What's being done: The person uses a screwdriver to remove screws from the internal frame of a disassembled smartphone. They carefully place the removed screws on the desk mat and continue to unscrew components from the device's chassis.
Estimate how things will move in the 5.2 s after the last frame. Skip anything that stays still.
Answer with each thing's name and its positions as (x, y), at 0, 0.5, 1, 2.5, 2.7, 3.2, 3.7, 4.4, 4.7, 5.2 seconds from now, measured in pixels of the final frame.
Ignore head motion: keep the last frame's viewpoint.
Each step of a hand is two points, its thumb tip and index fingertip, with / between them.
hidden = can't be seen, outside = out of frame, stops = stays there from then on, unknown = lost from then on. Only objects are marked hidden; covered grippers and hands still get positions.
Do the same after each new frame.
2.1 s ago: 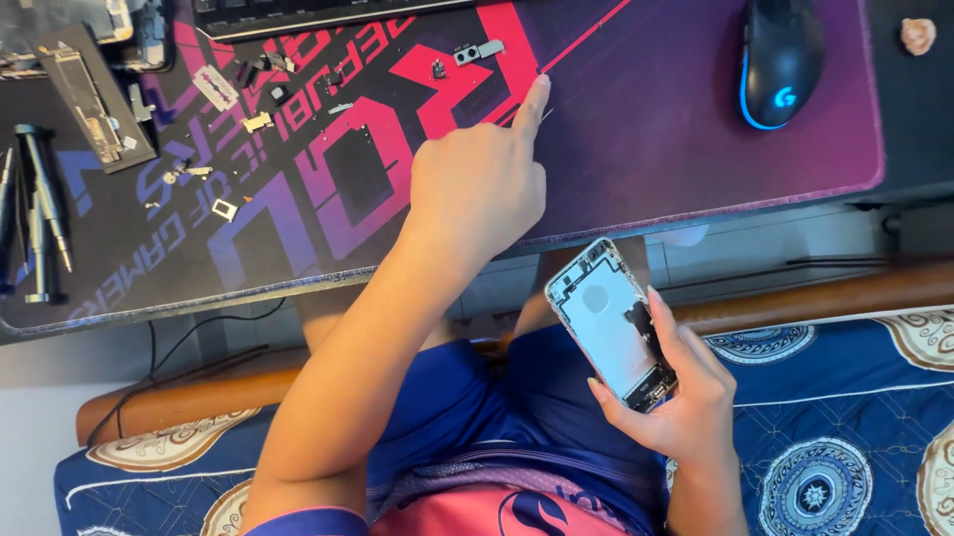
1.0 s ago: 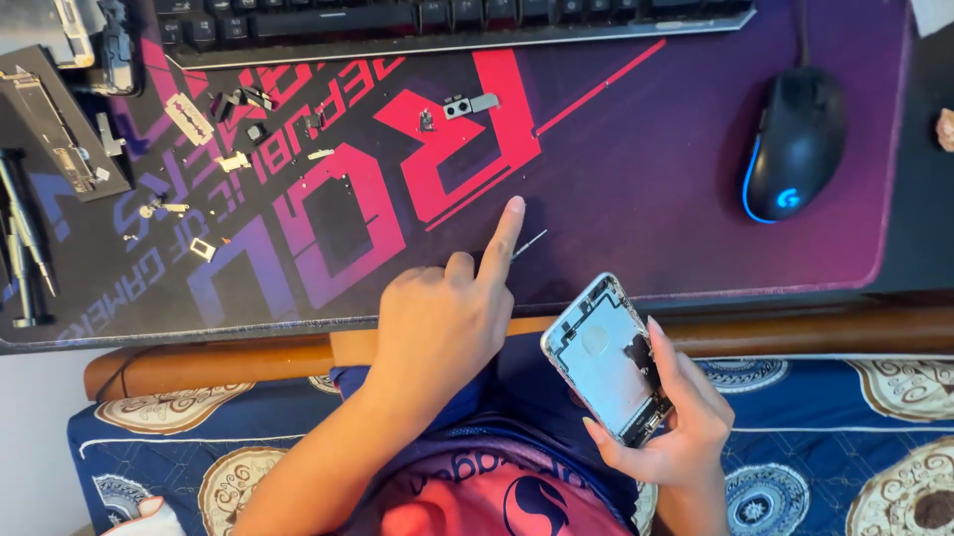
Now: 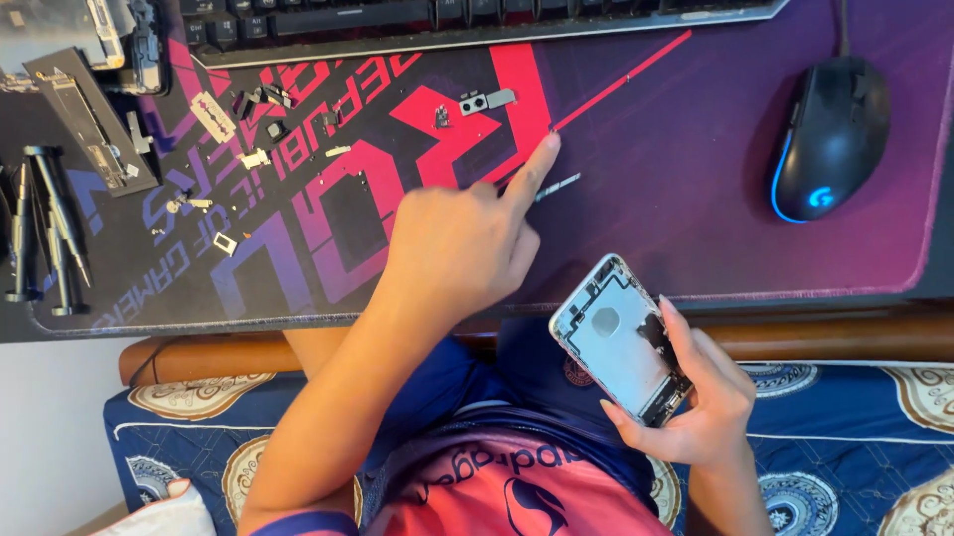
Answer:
opened smartphone chassis: (623, 341) (627, 376) (554, 345) (660, 291) (651, 270) (653, 264) (652, 257) (652, 257) (649, 263) (656, 273)
dark precision screwdriver: (538, 197) (512, 259) (481, 413) (621, 204) (584, 303) (686, 325) (684, 301) (684, 304) (682, 307) (687, 318)
left hand: (513, 218)/(551, 143) (501, 277)/(502, 248) (497, 419)/(486, 423) (650, 262)/(592, 231) (565, 332)/(572, 288) (673, 351)/(666, 335) (673, 319)/(666, 316) (680, 326)/(666, 317) (672, 327)/(680, 326) (677, 344)/(685, 301)
right hand: (609, 401)/(668, 308) (597, 430)/(678, 358) (496, 414)/(620, 349) (656, 336)/(748, 286) (641, 337)/(739, 290) (659, 335)/(736, 305) (701, 302)/(730, 307) (699, 304)/(726, 309) (705, 311)/(728, 317) (666, 347)/(729, 323)

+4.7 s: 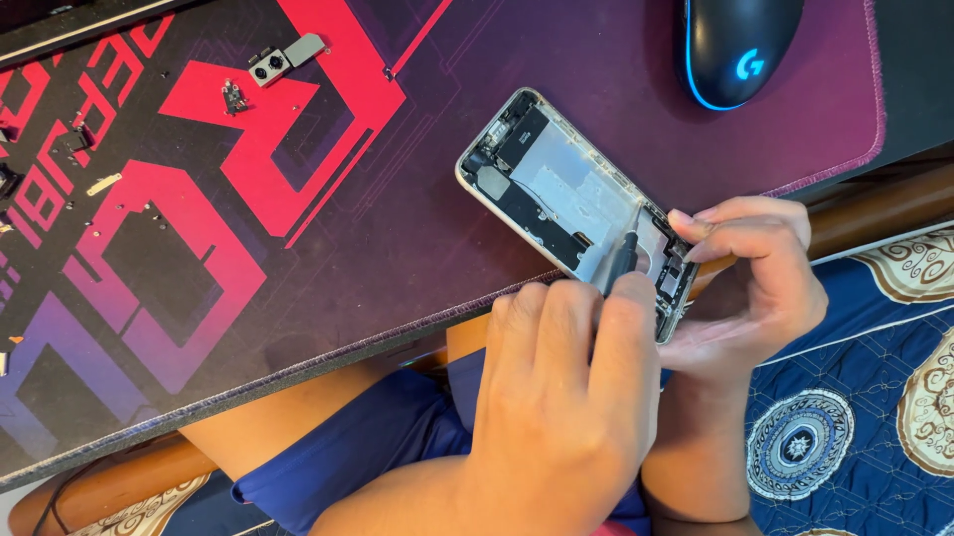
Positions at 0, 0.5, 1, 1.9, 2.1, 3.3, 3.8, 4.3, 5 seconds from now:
opened smartphone chassis: (575, 213) (586, 222) (574, 226) (574, 223) (577, 233) (581, 245) (579, 240) (574, 226) (571, 222)
dark precision screwdriver: (625, 256) (634, 269) (646, 283) (619, 280) (614, 310) hidden (413, 210) (673, 317) (665, 306)
left hand: (618, 287)/(630, 282) (632, 308)/(625, 246) (684, 344)/(617, 260) (650, 305)/(597, 311) (665, 345)/(598, 357) (388, 203)/(407, 82) (418, 275)/(427, 240) (673, 353)/(679, 349) (671, 352)/(670, 335)
right hand: (659, 252)/(688, 251) (625, 311)/(690, 258) (621, 300)/(687, 263) (627, 295)/(691, 261) (610, 353)/(690, 257) (614, 336)/(690, 254) (612, 344)/(700, 263) (660, 277)/(718, 279) (686, 285)/(716, 280)

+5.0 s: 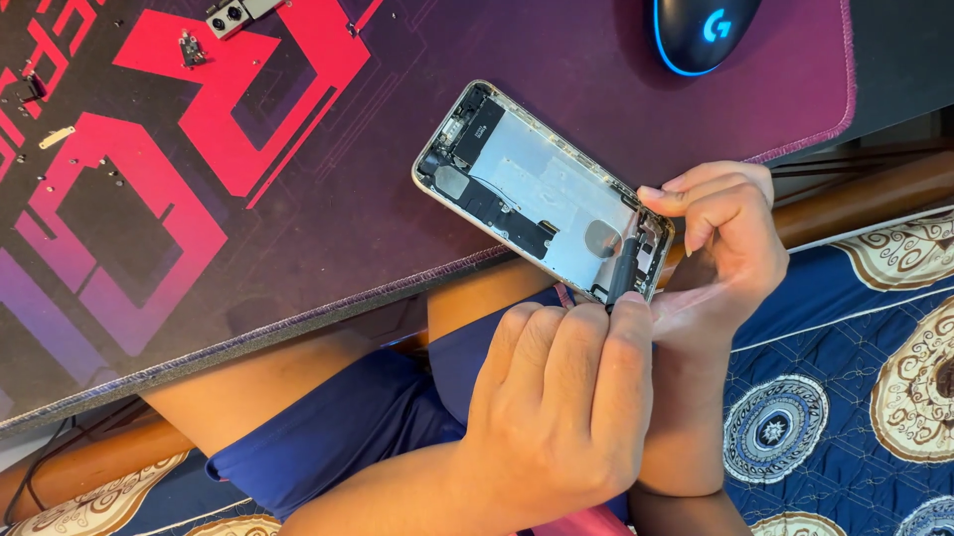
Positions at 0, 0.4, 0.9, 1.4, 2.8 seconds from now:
left hand: (628, 315)/(631, 301) (626, 312)/(634, 304) (621, 318)/(632, 306) (619, 316)/(631, 307) (667, 350)/(635, 316)

